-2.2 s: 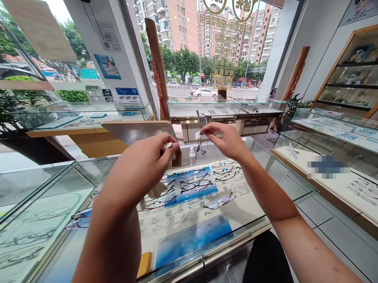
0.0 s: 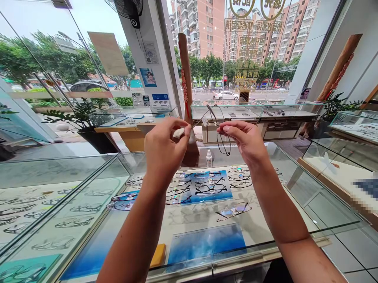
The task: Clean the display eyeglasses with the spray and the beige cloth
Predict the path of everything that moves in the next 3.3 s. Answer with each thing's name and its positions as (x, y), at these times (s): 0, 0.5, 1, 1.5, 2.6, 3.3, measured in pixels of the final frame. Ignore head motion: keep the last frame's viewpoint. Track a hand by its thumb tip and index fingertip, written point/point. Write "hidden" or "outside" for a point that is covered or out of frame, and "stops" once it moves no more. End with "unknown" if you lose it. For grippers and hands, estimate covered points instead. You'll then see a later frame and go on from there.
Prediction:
thin dark-framed eyeglasses: (219, 129) (210, 132) (211, 131) (231, 117) (255, 101) (251, 123)
beige cleaning cloth: (179, 135) (192, 173) (192, 169) (194, 164) (198, 183) (188, 217)
small clear spray bottle: (209, 159) (209, 159) (209, 159) (209, 159) (209, 160) (210, 183)
left hand: (191, 129)/(191, 129) (217, 139)/(210, 136) (211, 134)/(206, 135) (204, 132)/(200, 134) (218, 156)/(213, 156) (217, 175)/(209, 185)
right hand: (221, 128)/(220, 126) (214, 133)/(212, 130) (210, 133)/(215, 129) (233, 119)/(230, 121) (257, 106)/(253, 106) (251, 123)/(248, 127)

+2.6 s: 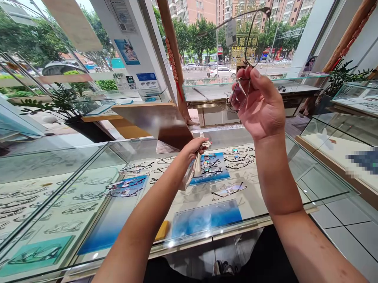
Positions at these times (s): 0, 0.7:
thin dark-framed eyeglasses: (247, 61) (241, 94)
beige cleaning cloth: (192, 167) (176, 203)
small clear spray bottle: (202, 144) (200, 169)
left hand: (212, 138)/(206, 139) (205, 159)/(199, 170)
right hand: (249, 67)/(246, 71) (241, 93)/(239, 101)

